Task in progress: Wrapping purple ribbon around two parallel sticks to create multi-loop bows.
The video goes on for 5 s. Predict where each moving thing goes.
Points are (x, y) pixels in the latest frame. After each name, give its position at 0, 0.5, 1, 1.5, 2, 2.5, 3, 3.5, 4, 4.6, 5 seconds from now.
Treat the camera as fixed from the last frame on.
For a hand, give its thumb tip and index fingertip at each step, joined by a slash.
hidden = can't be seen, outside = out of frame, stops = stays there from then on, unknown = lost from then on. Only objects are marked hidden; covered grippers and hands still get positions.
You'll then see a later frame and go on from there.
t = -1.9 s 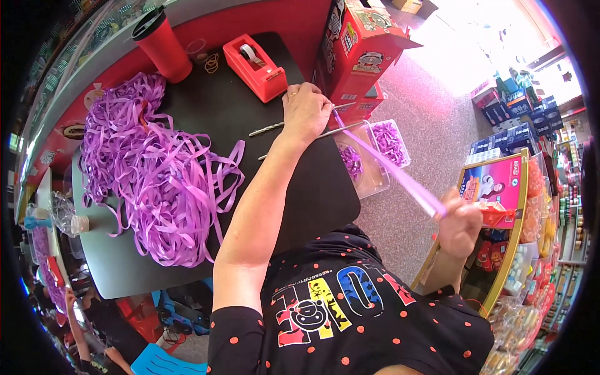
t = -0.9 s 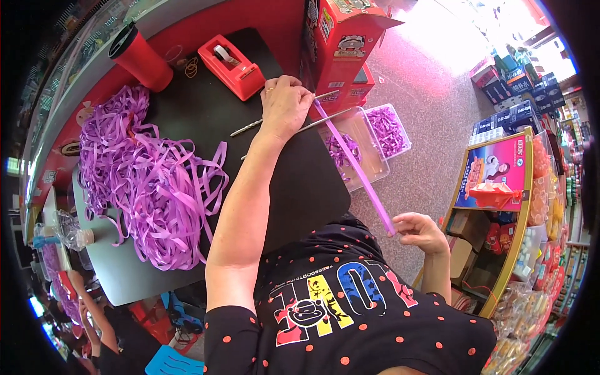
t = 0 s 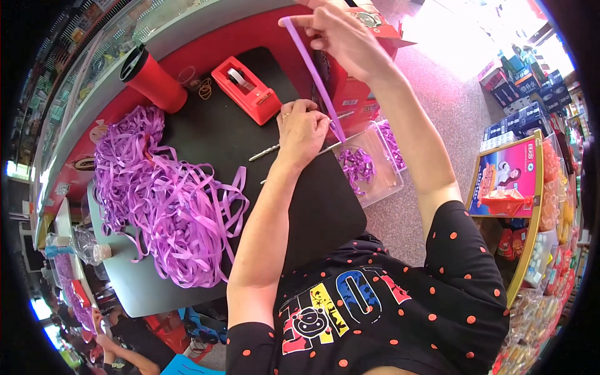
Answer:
purple ribbon strip: (316, 80) (314, 102) (333, 141) (344, 155) (359, 159) (331, 112) (339, 134) (344, 144) (337, 134) (338, 136) (342, 133)
left hand: (326, 122)/(324, 121) (324, 132)/(324, 125) (319, 132)/(322, 123) (324, 130)/(328, 121) (324, 130)/(328, 121) (324, 130)/(323, 123) (324, 128)/(321, 118) (340, 124)/(342, 117) (343, 142)/(363, 144) (333, 147)/(344, 144) (341, 145)/(357, 138)
right hand: (314, 14)/(297, 7) (303, 47)/(290, 46) (299, 100)/(290, 101) (373, 181)/(364, 171) (415, 180)/(398, 165) (355, 67)/(336, 54) (348, 123)/(334, 115) (367, 143)/(355, 141) (367, 137)/(355, 134) (363, 109)/(350, 101) (265, 75)/(265, 81)

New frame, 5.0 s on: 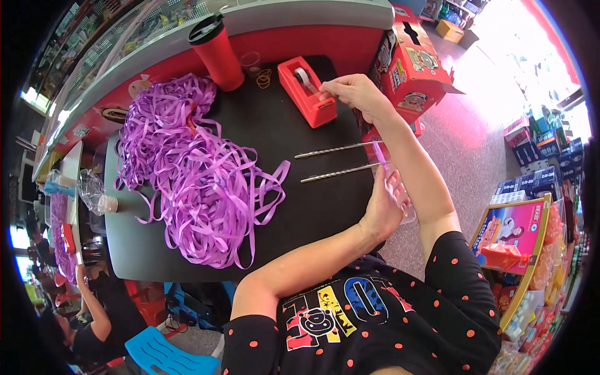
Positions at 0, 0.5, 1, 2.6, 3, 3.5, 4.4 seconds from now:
piece of clear tape: (318, 90) (314, 88) (323, 88) (397, 161) (399, 176) (406, 177) (407, 168)
left hand: (379, 165)/(389, 162) (379, 163)/(392, 165) (379, 162)/(391, 162) (397, 172)/(387, 160) (401, 179)/(381, 162) (402, 183)/(379, 163) (402, 185)/(379, 162)
right hand: (326, 83)/(323, 88) (318, 88)/(320, 92) (327, 83)/(330, 88) (404, 170)/(400, 169) (409, 179)/(405, 176) (417, 177)/(413, 171) (419, 178)/(411, 175)

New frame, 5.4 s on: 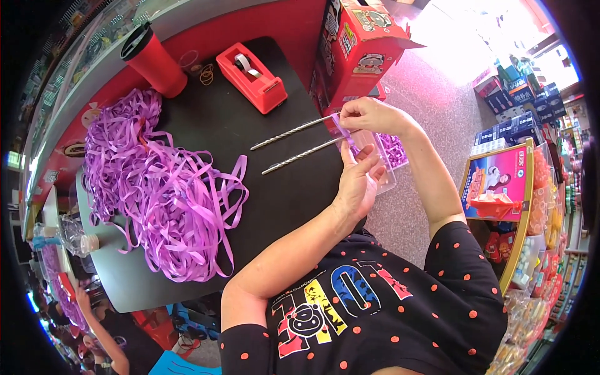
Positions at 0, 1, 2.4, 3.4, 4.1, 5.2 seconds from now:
right hand: (342, 124)/(346, 124) (353, 118)/(343, 123) (360, 117)/(351, 124) (343, 130)/(345, 140) (342, 134)/(339, 129) (358, 129)/(349, 127)

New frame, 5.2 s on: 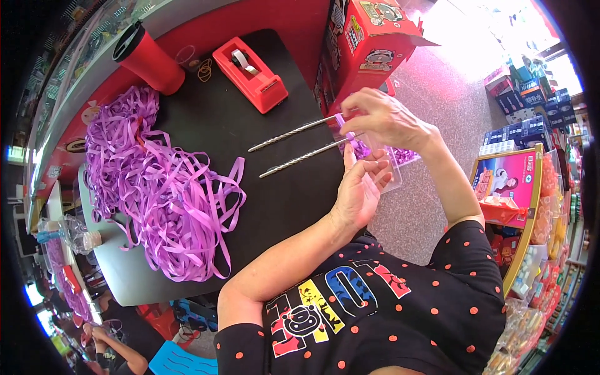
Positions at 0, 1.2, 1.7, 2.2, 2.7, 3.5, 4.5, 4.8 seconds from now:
purple ribbon strip: hidden hidden hidden (159, 226) (96, 278) (102, 215) (110, 232) (98, 239)
left hand: (374, 163)/(356, 138) (330, 250)/(354, 212) (149, 227)/(140, 221) (158, 227)/(154, 226) (76, 289)/(73, 280) (63, 225)/(63, 210) (70, 249)/(64, 226) (59, 281)/(49, 258)
right hand: (363, 131)/(353, 129) (362, 112)/(357, 107) (392, 110)/(388, 108) (348, 154)/(339, 151) (317, 182)/(308, 181) (148, 218)/(141, 188) (192, 161)/(192, 154) (193, 138)/(195, 140)

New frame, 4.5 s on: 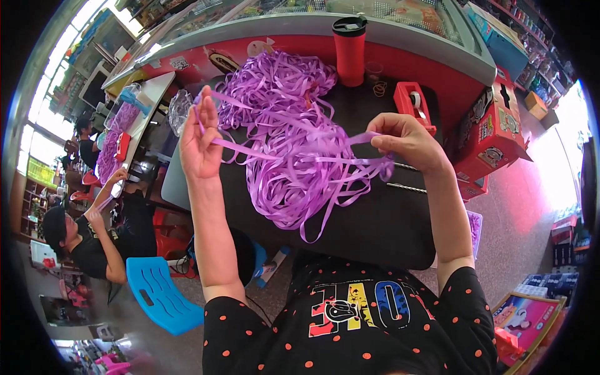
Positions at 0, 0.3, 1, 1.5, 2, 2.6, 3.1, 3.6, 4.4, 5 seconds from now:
purple ribbon strip: (258, 129) (236, 126) (185, 118) (136, 50) (381, 82) (462, 200) (487, 194) (439, 190) (470, 187) (449, 182)
left hand: (188, 111)/(201, 93) (142, 122)/(151, 101) (123, 89)/(136, 65) unknown
right hand: (373, 136)/(371, 133) (371, 124)/(368, 128) (360, 128)/(356, 128) (314, 163)/(315, 155) (362, 137)/(359, 130) (525, 191)/(517, 188) (504, 201)/(501, 199) (452, 186)/(446, 184) (461, 190)/(453, 187) (446, 186)/(437, 182)

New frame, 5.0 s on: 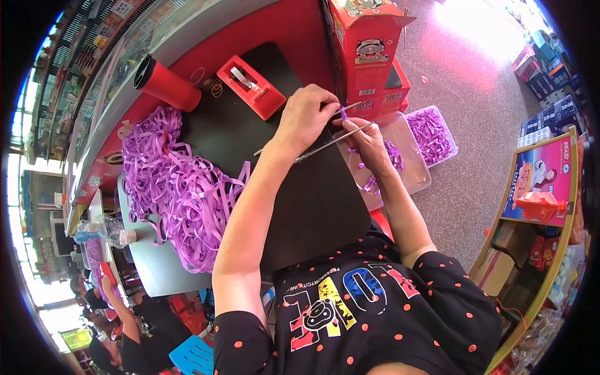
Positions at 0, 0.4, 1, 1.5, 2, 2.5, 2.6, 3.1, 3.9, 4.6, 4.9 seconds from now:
purple ribbon strip: (344, 116) (350, 132) (347, 136) (349, 137) (352, 147) (365, 162) (368, 166) (366, 177) (371, 184) (323, 74) (328, 93)
left hand: (335, 105)/(334, 102) (337, 115)/(334, 112) (336, 114)/(333, 112) (336, 116)/(333, 112) (335, 112)/(332, 110) (336, 112)/(333, 110) (336, 111)/(333, 110) (336, 106)/(333, 103) (334, 104)/(332, 102) (335, 114)/(336, 110) (332, 121)/(334, 113)
right hand: (344, 123)/(335, 125) (351, 120)/(344, 120) (343, 121)/(341, 115) (354, 151)/(355, 150) (362, 173)/(364, 170) (386, 217)/(387, 210) (391, 226)/(392, 220) (390, 252)/(388, 249) (396, 258)/(397, 254) outside (319, 36)/(306, 38)

